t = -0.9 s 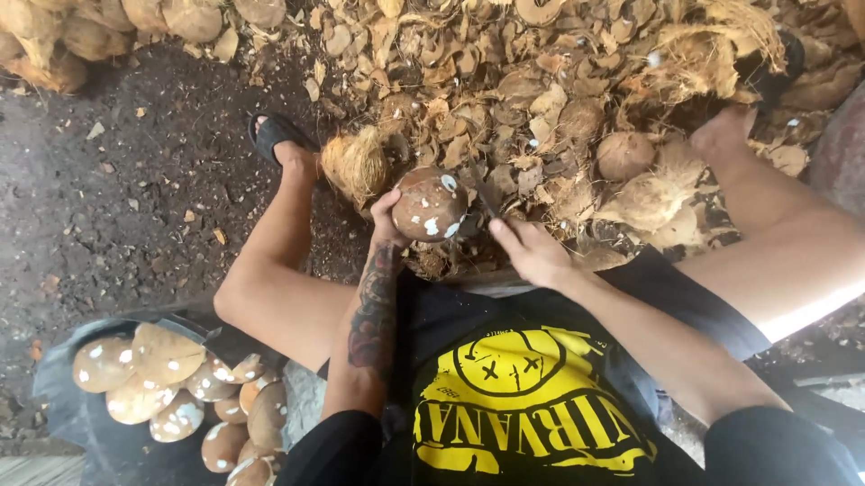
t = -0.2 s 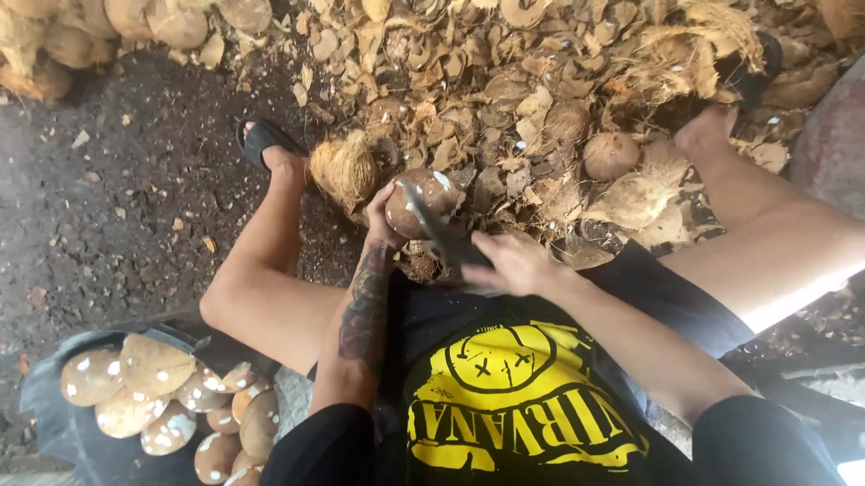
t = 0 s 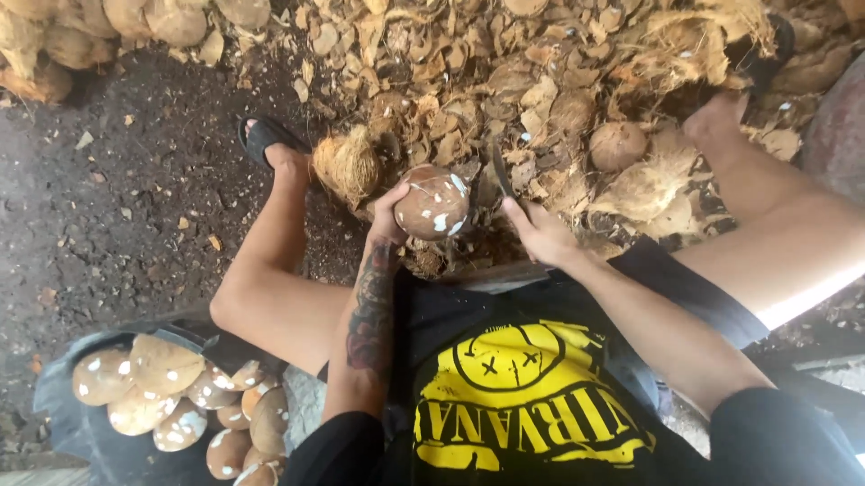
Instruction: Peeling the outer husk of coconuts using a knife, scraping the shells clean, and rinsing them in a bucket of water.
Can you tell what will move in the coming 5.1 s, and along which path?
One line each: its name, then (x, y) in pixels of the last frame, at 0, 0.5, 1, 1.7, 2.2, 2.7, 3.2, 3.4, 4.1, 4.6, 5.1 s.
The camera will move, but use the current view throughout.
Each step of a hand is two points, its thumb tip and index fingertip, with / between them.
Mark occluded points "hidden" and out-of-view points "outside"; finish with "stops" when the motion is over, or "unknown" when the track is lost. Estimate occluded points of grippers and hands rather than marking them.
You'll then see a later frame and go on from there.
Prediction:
peeled brown coconut with white spots: (431, 203) (397, 197) (433, 200) (431, 184) (420, 185) stops
curved dark-bladed knife: (504, 178) (518, 161) (545, 130) (548, 141) stops
left hand: (412, 172)/(427, 163) (340, 181)/(402, 135) (406, 175)/(427, 176) (412, 168)/(414, 161) (417, 170)/(402, 156) (420, 176)/(398, 161) (421, 177)/(400, 157) (423, 179)/(401, 158) stops
right hand: (507, 204)/(511, 219) (504, 186)/(522, 193) (540, 161)/(564, 142) (452, 162)/(449, 156) (450, 170)/(446, 162) (452, 178)/(448, 170) (458, 171)/(456, 164) (457, 176)/(455, 167) (456, 188)/(452, 177) (453, 187)/(450, 176) (465, 175)/(455, 170)

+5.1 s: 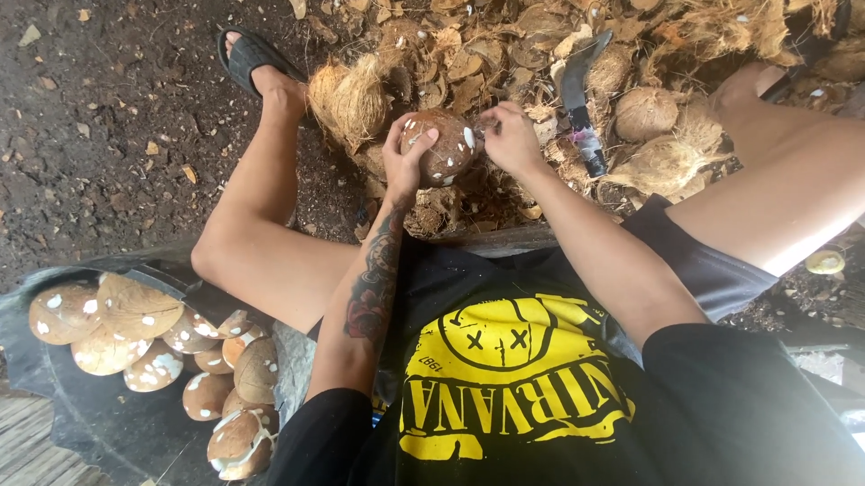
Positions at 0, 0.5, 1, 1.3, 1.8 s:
peeled brown coconut with white spots: (438, 146) (475, 138) (243, 195) (108, 403) (190, 389)
left hand: (443, 130)/(421, 110) (407, 135)/(430, 101) (157, 334)/(166, 257) outside/(83, 462) (126, 478)/(180, 394)
right hand: (484, 132)/(473, 125) (496, 92)/(472, 99) (275, 185)/(235, 143) (135, 414)/(51, 382) (224, 375)/(169, 401)

